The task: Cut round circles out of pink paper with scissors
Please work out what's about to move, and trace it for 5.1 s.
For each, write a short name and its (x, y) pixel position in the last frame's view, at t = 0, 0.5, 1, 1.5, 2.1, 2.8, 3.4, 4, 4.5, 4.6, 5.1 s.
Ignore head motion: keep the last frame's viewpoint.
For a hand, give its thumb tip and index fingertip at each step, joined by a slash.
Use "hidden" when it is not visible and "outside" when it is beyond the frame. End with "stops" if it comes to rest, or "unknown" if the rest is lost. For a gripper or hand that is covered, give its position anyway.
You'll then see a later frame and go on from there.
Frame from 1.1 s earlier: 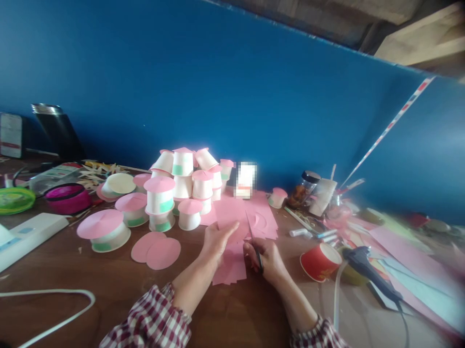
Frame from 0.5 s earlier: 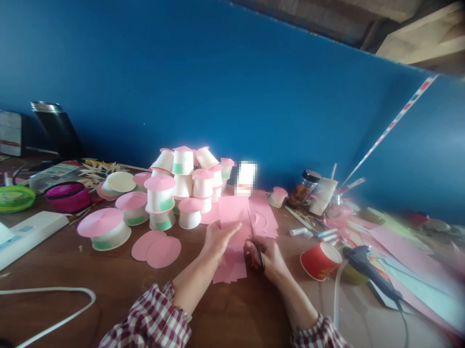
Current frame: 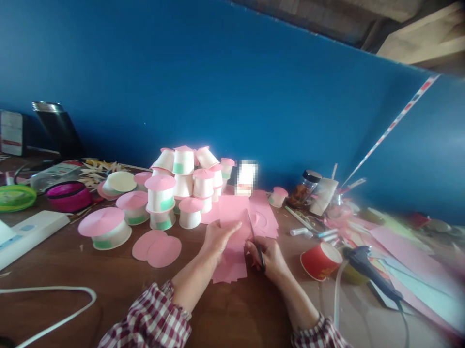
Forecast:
left hand: (242, 221)/(238, 221) (240, 221)/(236, 222) (240, 221)/(236, 222) (241, 224)/(237, 225) (242, 223)/(234, 225) (243, 223)/(233, 225) (241, 225)/(231, 224) stops
right hand: (245, 245)/(246, 251) (245, 246)/(246, 252) (244, 246)/(245, 252) (245, 245)/(246, 251) (245, 246)/(247, 253) (245, 248)/(248, 254) (245, 248)/(247, 254) (245, 249)/(248, 255) (245, 248)/(249, 256) stops

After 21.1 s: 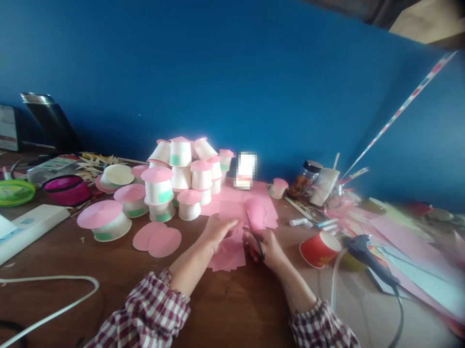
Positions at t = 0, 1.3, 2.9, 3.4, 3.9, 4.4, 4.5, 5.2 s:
black-handled scissors: (255, 237) (264, 226) (255, 237) (252, 239) (254, 238) (254, 238) (254, 238) (257, 226)
pink paper sheet: (232, 213) (238, 209) (243, 214) (242, 212) (244, 212) (246, 212) (245, 213) (237, 204)
right hand: (243, 234)/(248, 247) (253, 223)/(257, 223) (243, 233)/(253, 235) (242, 241)/(251, 236) (246, 239)/(251, 235) (247, 240)/(243, 235) (247, 240)/(244, 235) (251, 226)/(249, 218)

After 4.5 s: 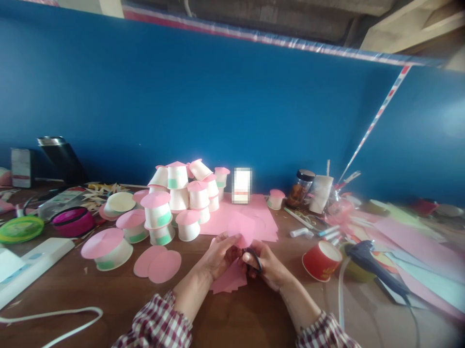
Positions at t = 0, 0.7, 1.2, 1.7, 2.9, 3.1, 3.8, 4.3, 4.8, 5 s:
black-handled scissors: (251, 254) (254, 242) (252, 245) (250, 246) (250, 245) (250, 245) (251, 245) (250, 245) (251, 244) (251, 248)
pink paper sheet: (241, 229) (233, 221) (233, 224) stops
left hand: (240, 235)/(242, 244) (233, 227)/(231, 228) (237, 229)/(235, 228) (236, 229)/(234, 231) stops
right hand: (244, 257)/(242, 253) (248, 242)/(247, 234) (244, 245)/(243, 245) (244, 246)/(241, 242) stops

